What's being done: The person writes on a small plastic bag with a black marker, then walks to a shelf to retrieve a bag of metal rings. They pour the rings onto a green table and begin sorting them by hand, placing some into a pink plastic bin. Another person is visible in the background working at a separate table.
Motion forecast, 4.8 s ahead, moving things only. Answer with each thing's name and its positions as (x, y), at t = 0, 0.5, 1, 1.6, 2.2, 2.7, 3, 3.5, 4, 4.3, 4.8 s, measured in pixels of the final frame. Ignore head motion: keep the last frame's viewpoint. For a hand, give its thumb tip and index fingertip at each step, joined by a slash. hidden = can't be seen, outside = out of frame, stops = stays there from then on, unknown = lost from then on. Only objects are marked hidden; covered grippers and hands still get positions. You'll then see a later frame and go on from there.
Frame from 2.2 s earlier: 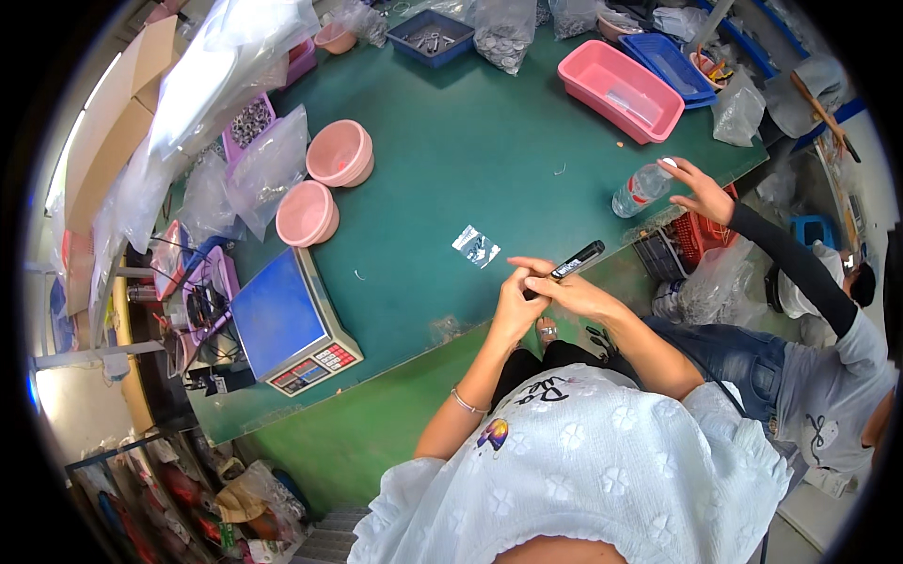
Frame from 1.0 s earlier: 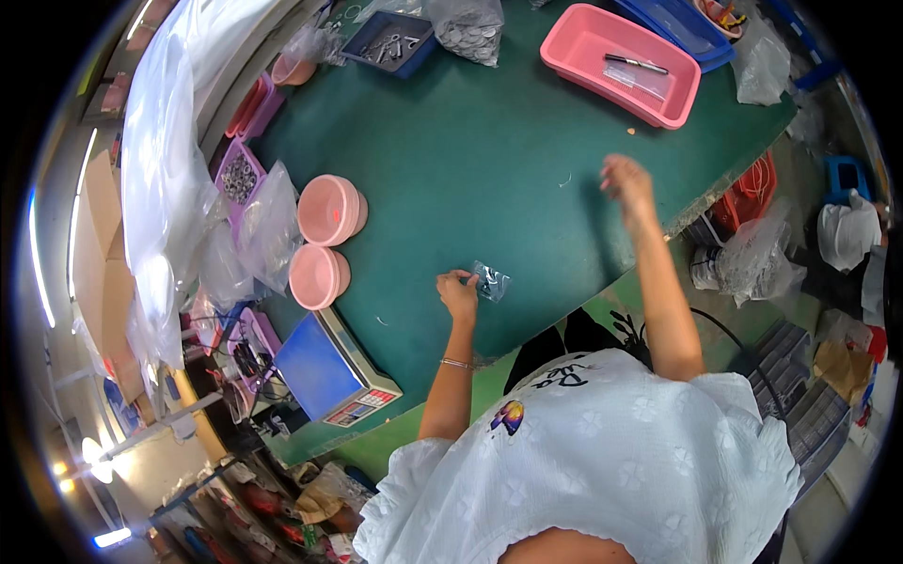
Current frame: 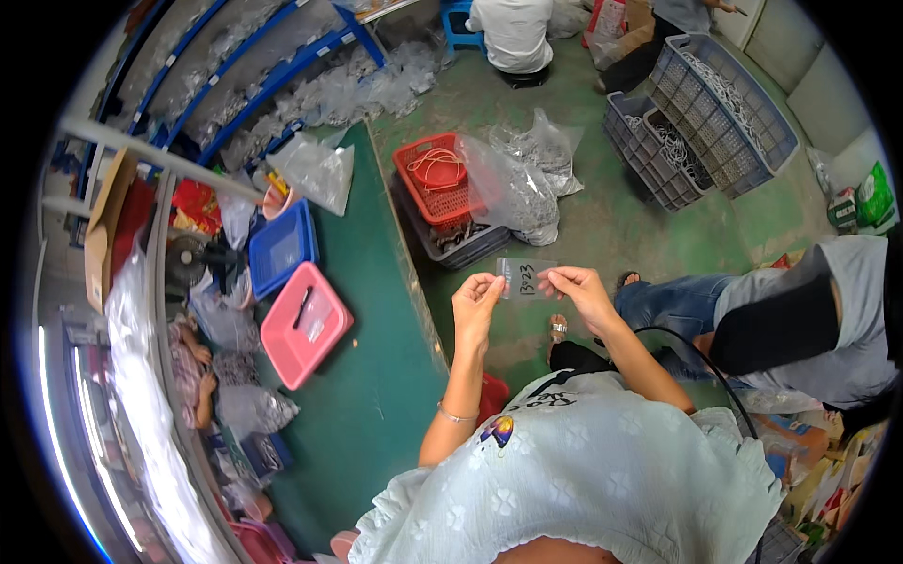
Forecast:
small clear plastic bag with handwritten number: (525, 278) (553, 138) (515, 73) (550, 37) (579, 6) outside (406, 10) (307, 48) (225, 117) (190, 151) (155, 218)
left hand: (502, 280)/(498, 278) (530, 145)/(530, 145) (508, 84)/(514, 87) (536, 49)/(541, 54) (562, 17)/(564, 22) (483, 11)/(484, 14) (403, 25)/(406, 28) (305, 59)/(309, 60) (228, 127)/(230, 129) (193, 160)/(195, 161) (159, 224)/(161, 224)
right hand: (551, 275)/(539, 277) (574, 162)/(564, 165) (543, 103)/(537, 106) (572, 57)/(568, 61) (593, 25)/(590, 29) (510, 10)/(510, 14) (420, 14)/(422, 17) (319, 50)/(321, 53) (232, 116)/(234, 119) (198, 149)/(200, 151) (159, 214)/(162, 215)

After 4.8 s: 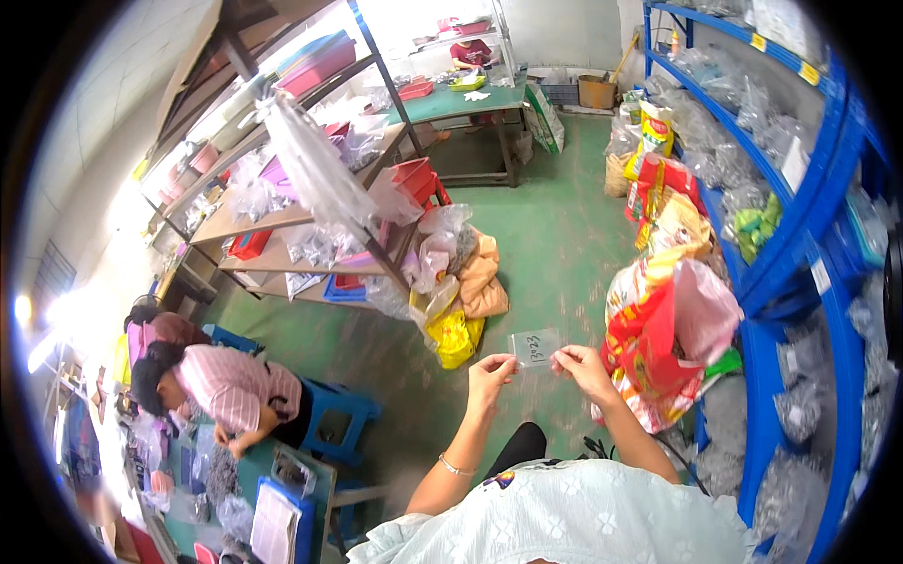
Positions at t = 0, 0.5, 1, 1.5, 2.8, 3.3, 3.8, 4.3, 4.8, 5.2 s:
small clear plastic bag with handwritten number: (535, 348) (550, 177) (555, 111) (556, 78) (500, 73) (485, 87) (486, 88) (487, 88) (486, 86) (478, 84)
left hand: (515, 358)/(516, 359) (536, 179)/(538, 183) (545, 112)/(546, 115) (549, 79)/(550, 80) (501, 69)/(501, 71) (487, 84)/(487, 85) (485, 85)/(484, 86) (486, 86)/(485, 87) (488, 84)/(485, 86) (507, 62)/(506, 62)
right hand: (560, 351)/(553, 357) (566, 176)/(563, 182) (564, 108)/(563, 113) (578, 83)/(576, 87) unknown

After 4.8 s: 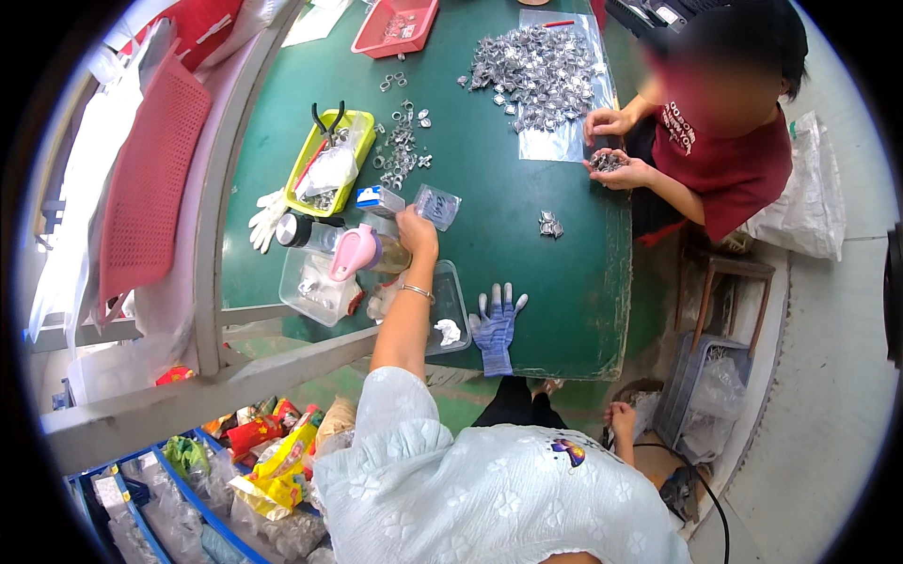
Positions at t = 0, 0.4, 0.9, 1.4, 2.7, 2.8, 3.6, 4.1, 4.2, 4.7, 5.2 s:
small clear plastic bag with handwritten number: (437, 207) (442, 176) stops
left hand: (418, 216)/(415, 207) (522, 297)/(530, 290) (519, 453)/(543, 440) (381, 516)/(397, 490) (183, 347)/(188, 351) (181, 341)/(184, 350) (189, 234)/(190, 241) (224, 192)/(229, 197) (235, 177)/(239, 180) (269, 95)/(270, 86) (273, 97)/(274, 87)
right hand: (613, 402)/(609, 404) (610, 396)/(605, 399) (505, 487)/(501, 480) (378, 537)/(367, 524) (165, 369)/(168, 366) (162, 364)/(165, 361) (161, 240)/(166, 239) (204, 189)/(210, 182) (223, 190)/(229, 188) (291, 212)/(291, 223) (286, 216)/(286, 223)

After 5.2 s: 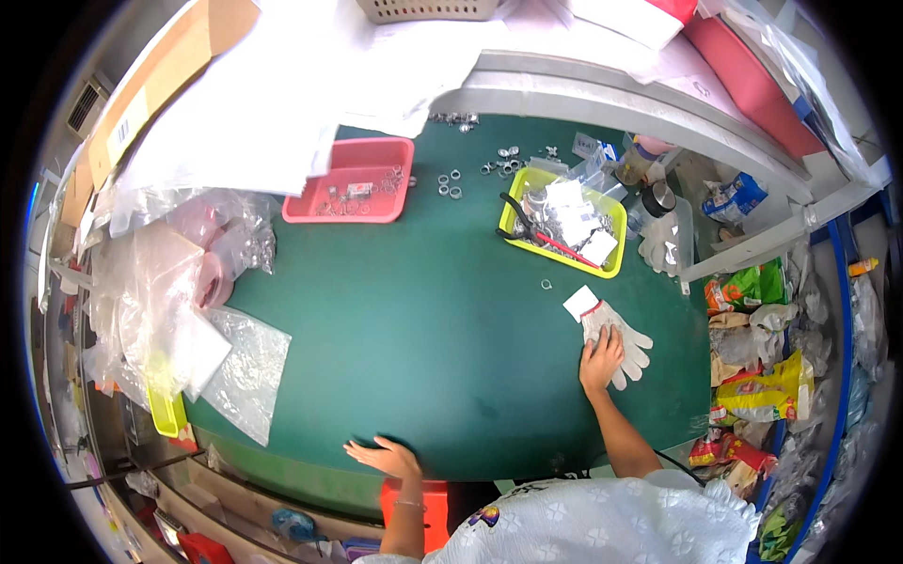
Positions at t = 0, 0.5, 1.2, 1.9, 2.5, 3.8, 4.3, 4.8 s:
left hand: (374, 438)/(350, 442) (363, 434)/(339, 417) (302, 430)/(285, 412) (312, 428)/(291, 408) (397, 371)/(388, 349) (385, 378)/(375, 356) unknown
right hand: (591, 343)/(605, 328) (547, 356)/(564, 343) (496, 400)/(512, 387) (514, 390)/(518, 384) (517, 381)/(523, 377) (447, 183)/(454, 178) (450, 182)/(457, 181) (452, 184)/(461, 182)

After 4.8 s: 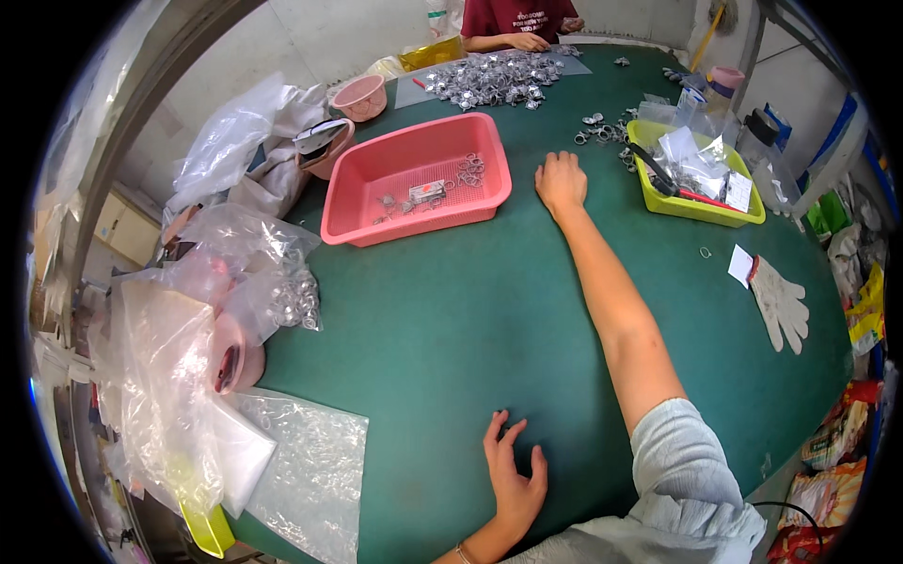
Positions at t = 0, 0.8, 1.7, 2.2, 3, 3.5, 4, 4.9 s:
white work glove with red cuff trim: (780, 303) (780, 303) (780, 303) (780, 303) (791, 299) (793, 316) stops
cluster of four metal rings: (559, 161) (584, 193) stops
left hand: (536, 448)/(524, 422) (531, 437)/(516, 414) (530, 419)/(498, 395) (500, 429)/(468, 404) (597, 375)/(563, 361) (604, 373)/(567, 363) (605, 376)/(569, 364) (607, 381)/(571, 367)
right hand: (540, 167)/(550, 163) (564, 245)/(575, 219) (684, 491)/(695, 477) (653, 510)/(662, 494) (751, 304)/(762, 276) (763, 295)/(771, 277) (733, 287)/(737, 270) (639, 473)/(629, 442)

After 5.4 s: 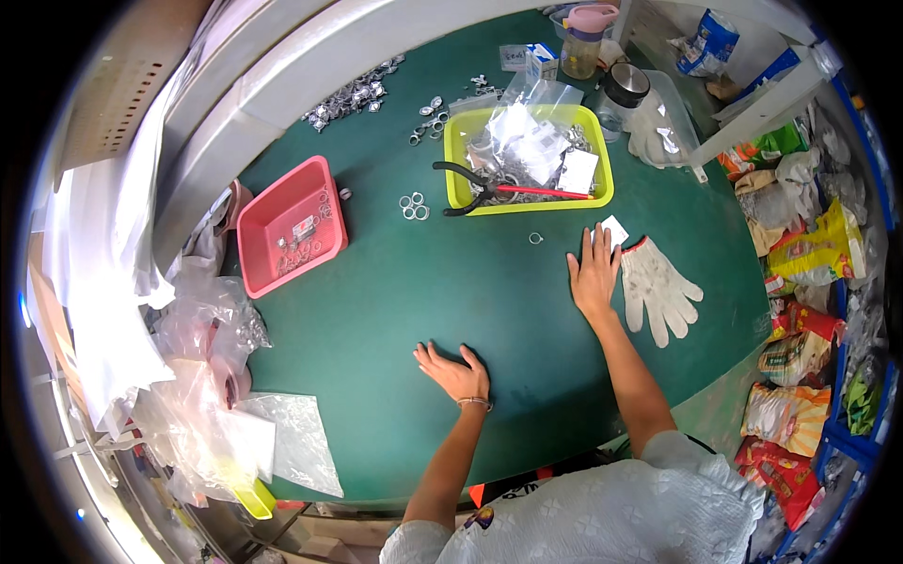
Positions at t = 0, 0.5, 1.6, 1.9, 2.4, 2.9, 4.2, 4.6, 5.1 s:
white work glove with red cuff trim: (659, 288) (659, 288) (640, 243) (672, 243) stops
small white paper card: (610, 235) (600, 237) (663, 233) (663, 233) (644, 230) (611, 225) stops
right hand: (574, 255)/(589, 232) (588, 254)/(604, 232) (624, 239)/(628, 232) (666, 225)/(670, 224) (611, 244)/(626, 225) (611, 336)/(616, 322) (540, 336)/(532, 325) (474, 425)/(445, 414) (495, 328)/(496, 303)

